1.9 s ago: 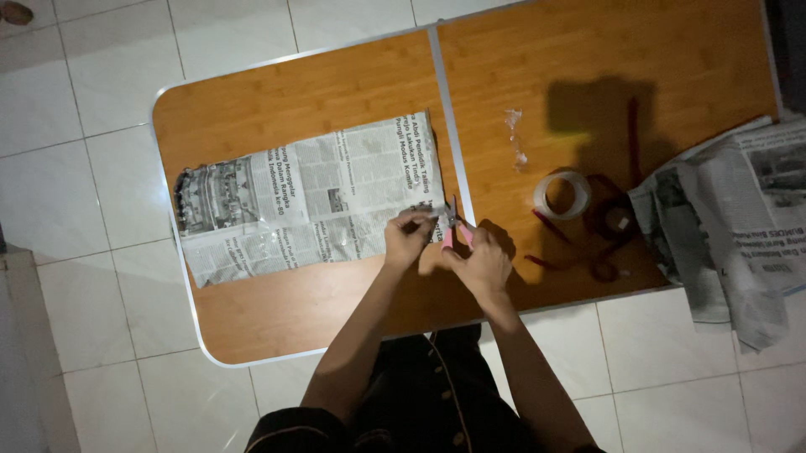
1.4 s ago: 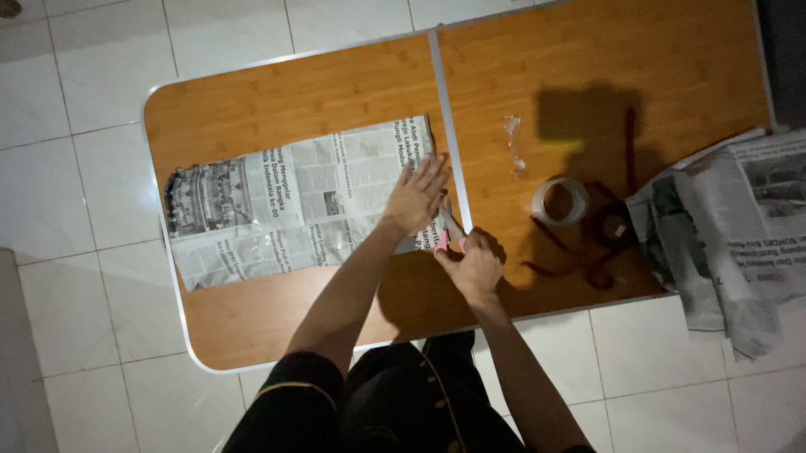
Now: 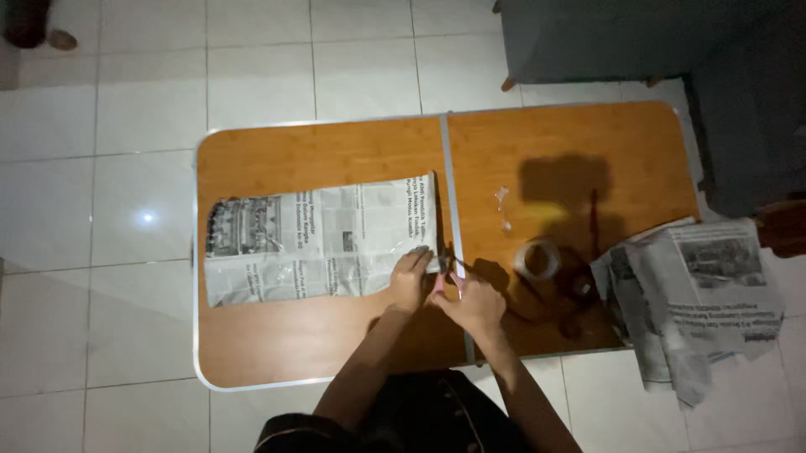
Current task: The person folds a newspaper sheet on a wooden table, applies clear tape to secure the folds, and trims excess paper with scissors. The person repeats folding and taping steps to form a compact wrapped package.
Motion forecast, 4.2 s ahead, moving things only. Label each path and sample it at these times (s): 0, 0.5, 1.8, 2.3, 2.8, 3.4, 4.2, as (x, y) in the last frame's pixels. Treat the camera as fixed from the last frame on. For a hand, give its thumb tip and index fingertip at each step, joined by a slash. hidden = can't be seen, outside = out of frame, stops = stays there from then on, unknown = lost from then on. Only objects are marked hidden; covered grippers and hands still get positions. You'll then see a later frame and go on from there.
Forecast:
folded newspaper package: (321, 242) (280, 270) (329, 264) (332, 266) (339, 268) (337, 249) (347, 244)
pink-handled scissors: (448, 271) (426, 200) (460, 250) (452, 286) (469, 304) (450, 296) (475, 295)
left hand: (422, 271)/(429, 246) (355, 325)/(367, 288) (398, 282)/(403, 257) (439, 311)/(438, 270) (393, 318)/(402, 324) (399, 278)/(405, 274) (419, 260)/(418, 257)
right hand: (436, 297)/(456, 284) (410, 220)/(427, 203) (453, 272)/(475, 258) (448, 304)/(470, 287) (457, 318)/(463, 307) (461, 299)/(443, 302) (471, 312)/(463, 307)

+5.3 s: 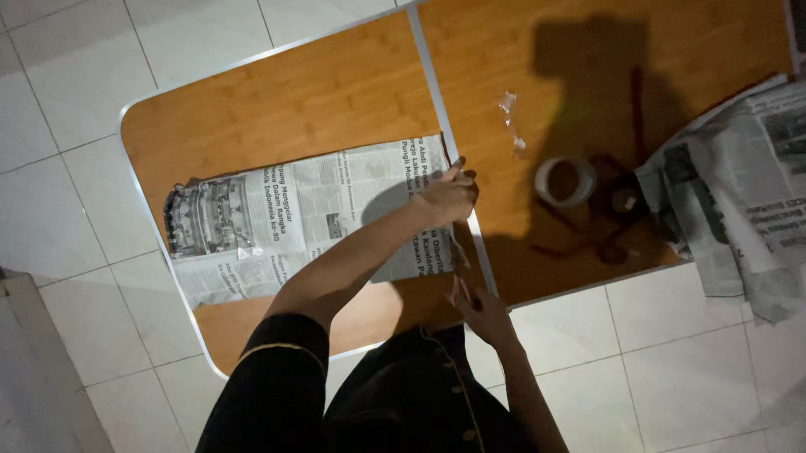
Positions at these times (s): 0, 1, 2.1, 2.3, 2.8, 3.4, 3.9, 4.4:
pink-handled scissors: (460, 279) (460, 253) (456, 236) (455, 230) (455, 222) (449, 224) (450, 215) (447, 209)
narrow newspaper strip: hidden hidden (474, 228) (474, 228) (474, 228) (467, 217) (468, 211) (460, 200)
left hand: (443, 227)/(447, 226) (450, 216)/(458, 222) (454, 212)/(463, 215) (459, 212)/(465, 214) (463, 211)/(466, 213) (451, 181)/(474, 162) (452, 177)/(473, 161) (453, 183)/(457, 182)
right hand: (454, 297)/(465, 307) (452, 268)/(462, 248) (454, 257)/(450, 253) (456, 253)/(454, 250) (454, 242)/(452, 238) (449, 242)/(447, 231) (447, 236)/(449, 236) (445, 224)/(445, 215)

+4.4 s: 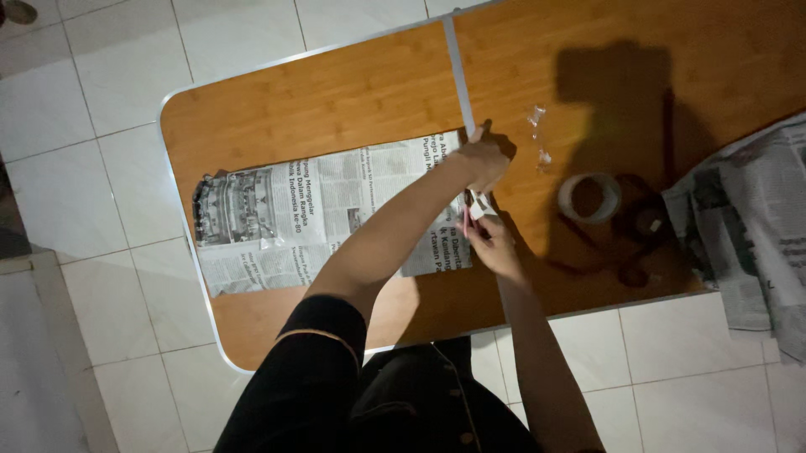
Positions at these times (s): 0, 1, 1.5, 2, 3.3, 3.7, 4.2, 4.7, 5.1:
pink-handled scissors: (467, 214) (469, 202) (466, 198) (461, 188) (465, 162) (460, 152) (491, 157) (522, 161) (545, 164)
narrow newspaper strip: (482, 205) (501, 198) (500, 196) (498, 187) (501, 185) (515, 174) (554, 131) (565, 111) (518, 120)
left hand: (476, 188)/(480, 188) (479, 188)/(484, 185) (481, 187)/(485, 183) (479, 178)/(485, 180) (500, 160)/(505, 160) (496, 154)/(499, 155) (540, 133)/(558, 119) (565, 145)/(564, 128) (309, 325)/(302, 313)
right hand: (464, 229)/(464, 220) (465, 225)/(461, 214) (461, 214)/(466, 215) (457, 198)/(463, 198) (456, 180)/(461, 170) (453, 178)/(460, 153) (484, 147)/(497, 117) (598, 156)/(614, 158) (547, 157)/(563, 164)

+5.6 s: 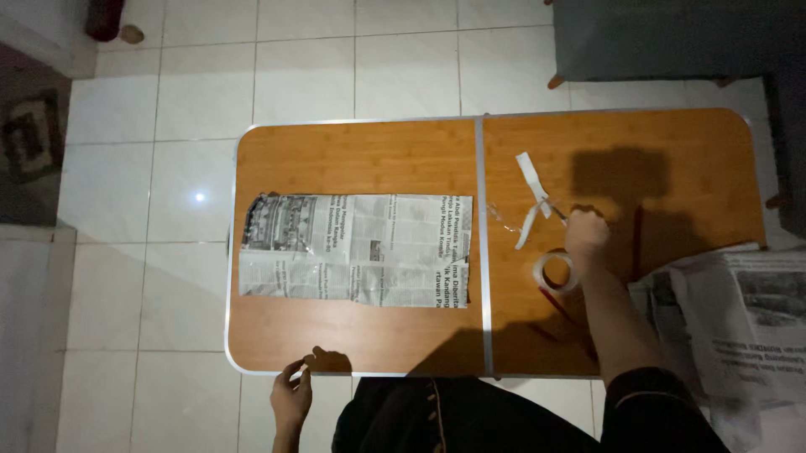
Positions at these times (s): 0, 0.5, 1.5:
folded newspaper package: (355, 249) (355, 249) (328, 218)
left hand: (307, 369)/(301, 360) (289, 344)/(283, 338) (359, 305)/(370, 319)
right hand: (565, 221)/(577, 225) (557, 227)/(570, 235) (400, 261)/(411, 243)

